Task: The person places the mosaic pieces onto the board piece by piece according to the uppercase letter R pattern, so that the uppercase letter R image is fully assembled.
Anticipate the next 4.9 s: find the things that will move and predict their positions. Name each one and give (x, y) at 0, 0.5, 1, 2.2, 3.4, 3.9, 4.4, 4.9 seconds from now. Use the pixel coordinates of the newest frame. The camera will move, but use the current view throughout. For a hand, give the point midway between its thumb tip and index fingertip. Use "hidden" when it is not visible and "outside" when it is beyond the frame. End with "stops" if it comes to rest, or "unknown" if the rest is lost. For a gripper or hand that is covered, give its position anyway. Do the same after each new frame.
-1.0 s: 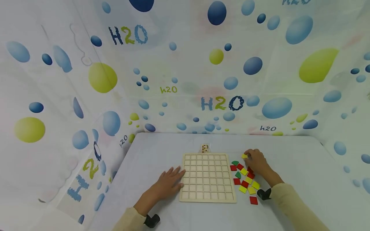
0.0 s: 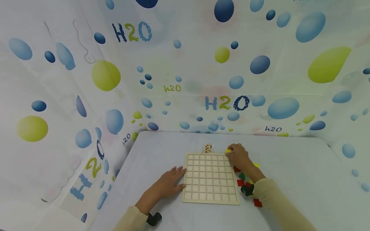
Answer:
yellow square tile: (228, 151) (208, 159) (202, 163) stops
red square tile: (244, 168) (244, 168) (244, 168) (245, 166) (230, 155) (215, 158) (209, 161) (208, 162)
right hand: (223, 152) (202, 159) (197, 163) (240, 167) (224, 156) (209, 159) (203, 163) (204, 165)

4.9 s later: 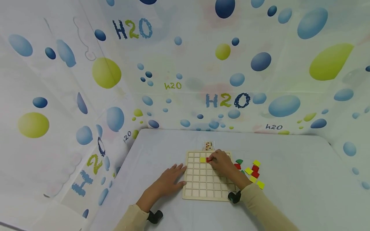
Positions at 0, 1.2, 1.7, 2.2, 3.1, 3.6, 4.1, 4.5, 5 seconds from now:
yellow square tile: (257, 163) (254, 160) (249, 157) (239, 153) (215, 160) stops
right hand: (205, 162) (248, 161) (243, 158) (232, 153) (210, 160) (212, 161) (233, 160) stops

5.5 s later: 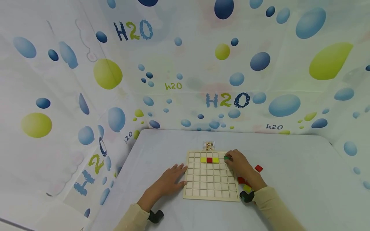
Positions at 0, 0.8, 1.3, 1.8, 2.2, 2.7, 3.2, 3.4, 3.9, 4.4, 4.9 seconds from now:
red square tile: (238, 166) (238, 166) (238, 166) (237, 164) (236, 161) (226, 164) (223, 165) stops
red square tile: (258, 168) (258, 168) (258, 168) (258, 168) (258, 168) (258, 168) (258, 168) (258, 168) (258, 168) (259, 167) (251, 159)
right hand: (221, 159) (220, 160) (235, 167) (231, 165) (230, 163) (220, 165) (218, 166) (218, 166) (226, 164) (255, 166) (244, 160)

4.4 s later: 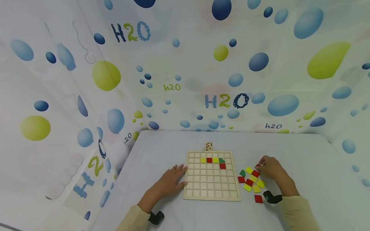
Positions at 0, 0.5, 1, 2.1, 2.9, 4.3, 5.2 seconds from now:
red square tile: (258, 167) (250, 159) (243, 157) (205, 163) (204, 165) stops
right hand: (254, 166) (243, 160) (237, 158) (199, 164) (199, 167) (239, 165) (244, 167)

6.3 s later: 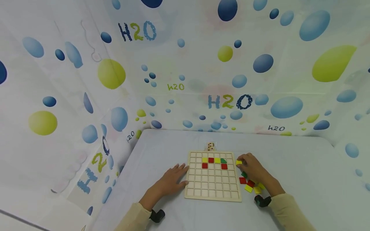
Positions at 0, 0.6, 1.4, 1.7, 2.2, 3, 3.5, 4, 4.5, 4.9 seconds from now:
yellow square tile: (239, 162) (213, 164) (205, 171) stops
red square tile: (258, 174) (258, 174) (258, 174) (258, 174) (258, 174) (252, 168) (250, 166) (247, 163) (228, 160) (214, 168)
right hand: (232, 162) (207, 165) (200, 174) (201, 174) (221, 172) (250, 171) (244, 168) (240, 165) (221, 162) (207, 169)

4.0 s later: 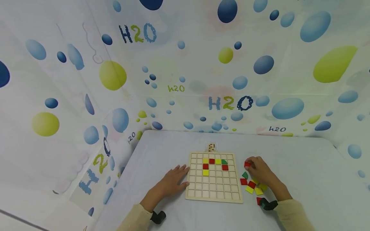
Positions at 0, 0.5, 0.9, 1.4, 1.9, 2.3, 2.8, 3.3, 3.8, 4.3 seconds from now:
red square tile: (247, 164) (229, 161) (214, 169) (213, 172) stops
yellow square tile: (255, 182) (255, 182) (255, 182) (255, 182) (255, 182) (255, 182) (255, 182) (256, 172) (255, 171) (247, 166)
right hand: (241, 166) (222, 163) (208, 170) (206, 174) (207, 175) (220, 171) (252, 178) (252, 174) (249, 172) (242, 167)

